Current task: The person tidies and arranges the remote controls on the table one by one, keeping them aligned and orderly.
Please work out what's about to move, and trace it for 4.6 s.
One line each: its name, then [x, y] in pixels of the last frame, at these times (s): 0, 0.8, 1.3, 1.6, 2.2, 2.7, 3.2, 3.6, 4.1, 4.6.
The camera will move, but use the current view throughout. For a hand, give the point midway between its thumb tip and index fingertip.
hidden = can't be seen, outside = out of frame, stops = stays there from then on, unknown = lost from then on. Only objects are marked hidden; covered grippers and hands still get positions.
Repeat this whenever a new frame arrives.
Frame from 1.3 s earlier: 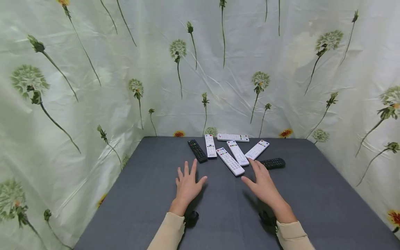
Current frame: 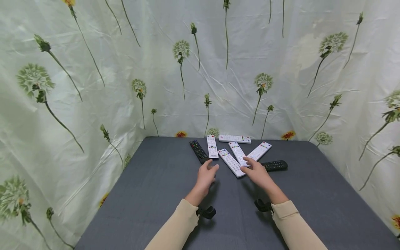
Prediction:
white remote control: [232, 163] [230, 164] [231, 166] [231, 164] [225, 160] [214, 161] [198, 165] [186, 168] [178, 171] [172, 173]
left hand: [213, 163] [225, 170] [228, 172] [228, 171] [221, 167] [209, 168] [192, 173] [180, 177] [170, 180] [164, 183]
right hand: [241, 163] [238, 169] [237, 172] [236, 170] [229, 167] [217, 168] [200, 172] [188, 176] [178, 179] [172, 182]

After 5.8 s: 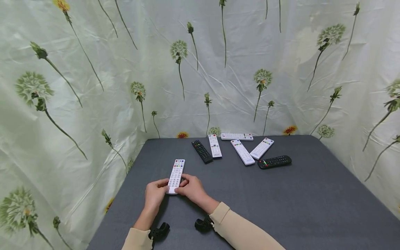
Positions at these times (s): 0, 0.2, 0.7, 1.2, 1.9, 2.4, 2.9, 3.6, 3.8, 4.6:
left hand: [166, 185] [166, 185] [166, 184] [165, 182] [170, 152] [175, 144] [181, 144] [180, 143] stops
right hand: [175, 184] [176, 184] [191, 167] [205, 155] [205, 159] [205, 159] [204, 159] [204, 158] [205, 159] [204, 166]

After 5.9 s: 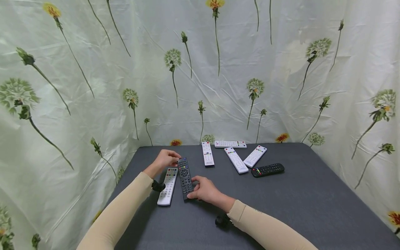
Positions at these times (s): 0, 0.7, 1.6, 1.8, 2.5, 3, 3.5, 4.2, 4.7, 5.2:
black remote control: [186, 178] [182, 182] [181, 183] [181, 183] [181, 184] [181, 186] [181, 186] [182, 190] stops
left hand: [177, 159] [181, 162] [182, 165] [181, 166] [180, 167] [181, 168] [181, 166] [187, 150] [195, 149] [198, 153]
right hand: [187, 190] [183, 189] [182, 192] [183, 193] [181, 195] [183, 196] [183, 197] [195, 173] [206, 156] [209, 157]

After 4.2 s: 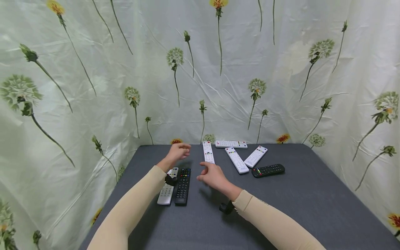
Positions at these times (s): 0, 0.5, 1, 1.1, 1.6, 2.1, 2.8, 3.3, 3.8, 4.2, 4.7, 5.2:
white remote control with red button: [208, 153] [208, 153] [208, 153] [208, 153] [209, 155] [210, 157] [209, 158] [206, 164] [204, 169] [203, 175] [199, 181] [198, 183]
left hand: [188, 149] [196, 148] [199, 152] [200, 153] [202, 155] [202, 157] [201, 154] [195, 148] [195, 151] [195, 155] [194, 160] [195, 162]
right hand: [196, 172] [207, 156] [210, 156] [211, 156] [212, 159] [209, 163] [210, 165] [207, 172] [204, 180] [202, 184] [197, 188] [195, 192]

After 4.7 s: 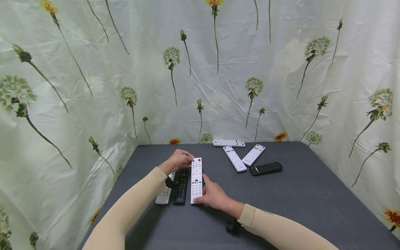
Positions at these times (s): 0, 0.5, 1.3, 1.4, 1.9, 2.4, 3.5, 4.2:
left hand: [192, 159] [193, 162] [190, 165] [189, 165] [189, 166] [189, 162] [212, 157] [231, 163]
right hand: [195, 188] [193, 191] [193, 192] [193, 192] [194, 192] [199, 187] [235, 162] [240, 163]

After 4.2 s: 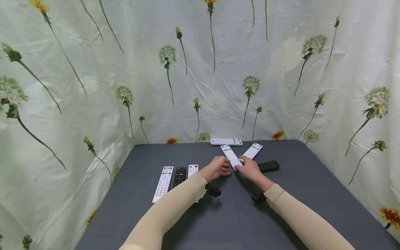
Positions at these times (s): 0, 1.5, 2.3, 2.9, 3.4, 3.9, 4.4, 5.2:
white remote control: [232, 158] [231, 160] [221, 162] [213, 170] [209, 176] [208, 178] [208, 180] [207, 182]
left hand: [228, 162] [226, 164] [210, 151] [203, 151] [203, 155] [202, 158] [202, 160] [200, 164]
right hand: [237, 162] [232, 165] [223, 169] [215, 179] [210, 185] [208, 187] stops

